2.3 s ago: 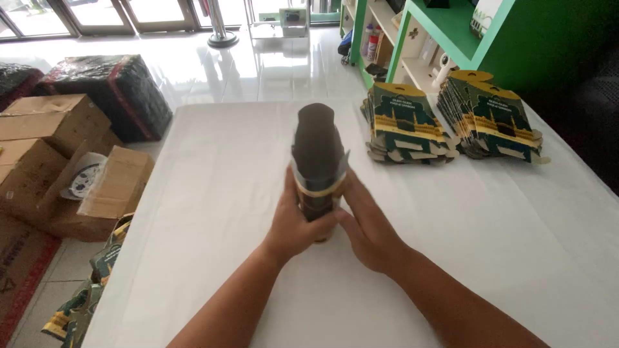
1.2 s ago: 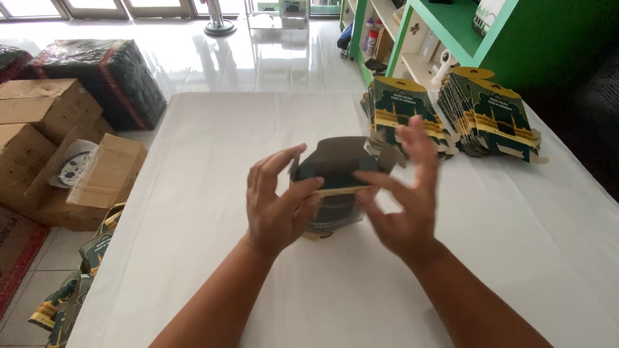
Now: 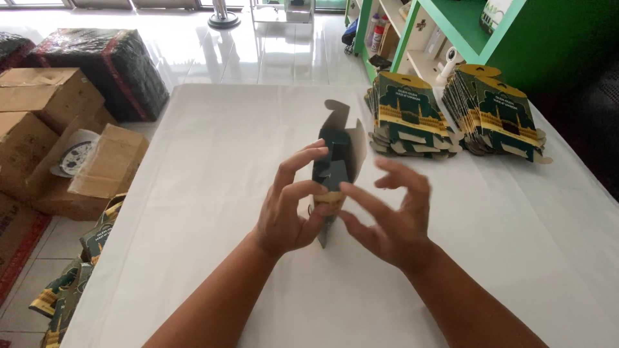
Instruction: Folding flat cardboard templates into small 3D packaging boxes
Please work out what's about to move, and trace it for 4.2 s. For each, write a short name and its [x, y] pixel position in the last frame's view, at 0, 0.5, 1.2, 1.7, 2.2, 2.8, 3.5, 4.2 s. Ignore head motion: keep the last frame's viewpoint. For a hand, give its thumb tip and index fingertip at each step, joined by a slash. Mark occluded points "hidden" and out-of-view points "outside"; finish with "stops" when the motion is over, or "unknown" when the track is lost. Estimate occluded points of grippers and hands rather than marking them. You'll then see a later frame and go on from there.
green and gold cardboard box: [338, 179] [339, 180] [344, 172] [341, 173] [338, 168] [337, 163] [352, 178] [347, 174]
left hand: [334, 201]/[326, 188] [336, 205]/[326, 196] [324, 182]/[307, 143] [339, 215]/[341, 191] [334, 202]/[334, 195] [329, 184]/[311, 166] [341, 197]/[327, 184] [332, 192]/[313, 178]
right hand: [344, 207]/[341, 191] [340, 203]/[338, 192] [374, 174]/[381, 157] [355, 213]/[348, 189] [343, 201]/[349, 197] [364, 219]/[363, 192] [353, 183]/[358, 189] [378, 186]/[355, 169]

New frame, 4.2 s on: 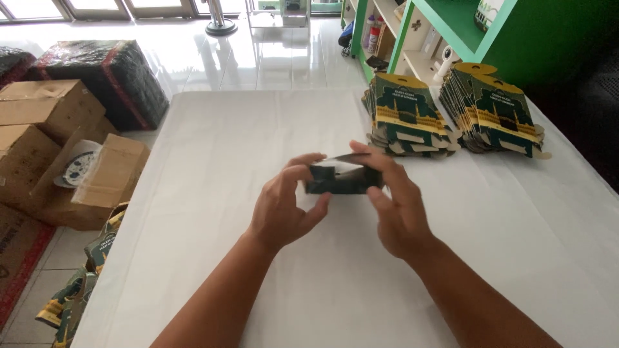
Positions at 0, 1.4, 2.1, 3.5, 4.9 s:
green and gold cardboard box: [343, 176] [329, 177] [332, 170] [341, 180] [334, 183]
left hand: [329, 195]/[310, 181] [335, 187]/[328, 187] [320, 178]/[300, 145] [349, 221]/[333, 192] [347, 231]/[322, 174]
right hand: [374, 187]/[351, 170] [337, 205]/[345, 173] [350, 194]/[379, 153] [356, 189]/[374, 155] [339, 215]/[351, 173]

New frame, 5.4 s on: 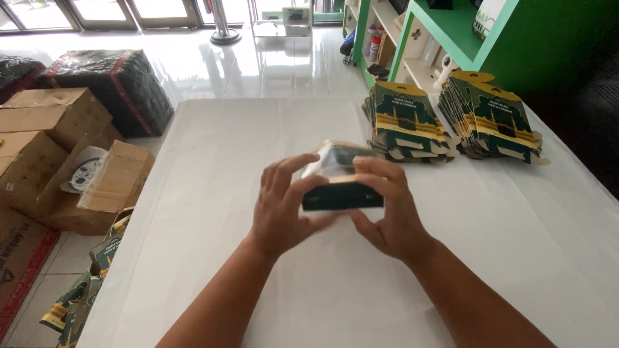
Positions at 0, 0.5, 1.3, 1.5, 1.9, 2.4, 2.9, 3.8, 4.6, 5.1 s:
green and gold cardboard box: [340, 179] [333, 131] [325, 180] [327, 186] [340, 201] [333, 190] [330, 189] [332, 193] [336, 197] [321, 183]
left hand: [345, 211]/[325, 180] [290, 161]/[287, 144] [358, 218]/[306, 135] [346, 213]/[310, 145] [341, 231]/[330, 165] [321, 210]/[310, 152] [298, 174]/[306, 162] [298, 167]/[306, 189] [349, 199]/[334, 197] [316, 214]/[289, 160]
right hand: [346, 210]/[359, 177] [367, 173]/[408, 135] [365, 181]/[357, 163] [378, 172]/[373, 168] [363, 199]/[351, 193] [356, 192]/[356, 182] [354, 192]/[356, 170] [366, 189]/[363, 186] [370, 176]/[352, 178] [325, 223]/[337, 181]

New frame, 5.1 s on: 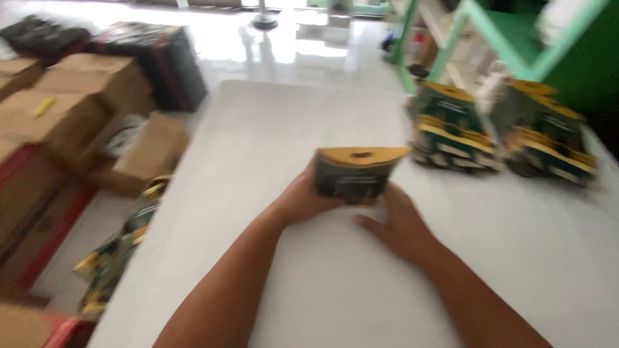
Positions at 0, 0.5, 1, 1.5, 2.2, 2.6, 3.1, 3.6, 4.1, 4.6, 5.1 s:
green and gold cardboard box: [358, 176] [98, 156] hidden hidden hidden hidden hidden hidden hidden hidden hidden
green and gold cardboard box: [451, 124] [451, 124] [451, 124] [451, 124] [447, 123] [425, 106] [364, 150] [370, 165] [372, 163] [371, 179] [365, 175]
left hand: [349, 206]/[328, 148] [93, 169]/[61, 160] [183, 131]/[169, 120] [354, 191]/[350, 173] [353, 189]/[348, 173] [319, 142]/[348, 156] [346, 153]/[345, 147] [388, 218]/[353, 136] [395, 204]/[351, 131] [354, 190]/[353, 180] [333, 155]/[341, 148]
right hand: [355, 216]/[372, 177] [367, 222]/[368, 187] [360, 223]/[366, 189] [391, 175]/[391, 176] [468, 112]/[478, 112] [447, 116]/[449, 114] [427, 163]/[408, 149] [388, 192]/[364, 159] [385, 185]/[387, 160] [380, 190]/[365, 179] [402, 182]/[389, 166]

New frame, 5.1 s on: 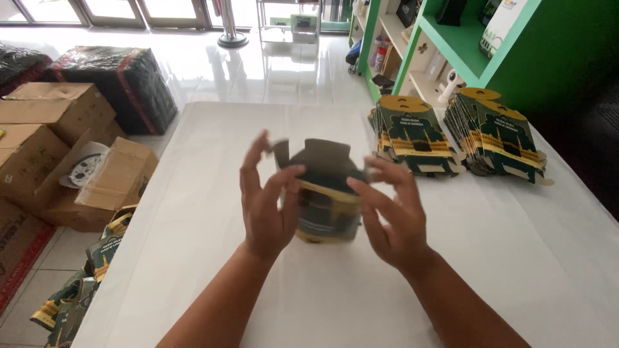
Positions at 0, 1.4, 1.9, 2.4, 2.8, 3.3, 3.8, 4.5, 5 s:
green and gold cardboard box: [327, 195] [330, 189] [359, 177] [338, 186] [334, 185] [332, 176] [336, 180] [354, 196] [352, 198]
left hand: [294, 179]/[302, 171] [332, 231]/[312, 193] [337, 210]/[338, 177] [331, 213]/[330, 195] [336, 215]/[332, 207] [339, 216]/[322, 191] [318, 194]/[311, 181] [338, 219]/[325, 200] [338, 222]/[321, 212]
right hand: [364, 199]/[350, 184] [321, 237]/[346, 199] [367, 184]/[371, 171] [346, 220]/[345, 200] [343, 215]/[357, 202] [344, 222]/[328, 204] [391, 185]/[367, 185] [345, 202]/[349, 195] [347, 204]/[353, 207]

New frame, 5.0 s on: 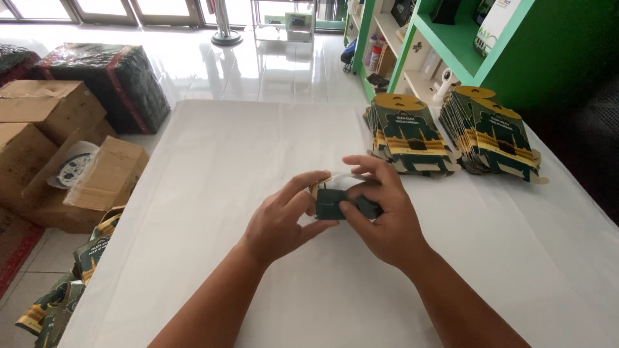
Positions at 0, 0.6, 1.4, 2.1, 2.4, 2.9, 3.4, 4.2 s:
green and gold cardboard box: [346, 197] [333, 193] [331, 193] [324, 179] [329, 179] [320, 176] [345, 206] [335, 193]
left hand: [332, 222]/[315, 212] [318, 208]/[325, 184] [337, 211]/[334, 199] [327, 207]/[321, 173] [309, 196]/[306, 173] [323, 222]/[298, 160] [346, 255]/[349, 219] [344, 235]/[327, 201]
right hand: [341, 204]/[347, 207] [380, 200]/[339, 184] [347, 195]/[339, 180] [350, 198]/[348, 174] [353, 195]/[354, 170] [323, 224]/[337, 178] [363, 200]/[356, 175] [348, 207]/[356, 164]

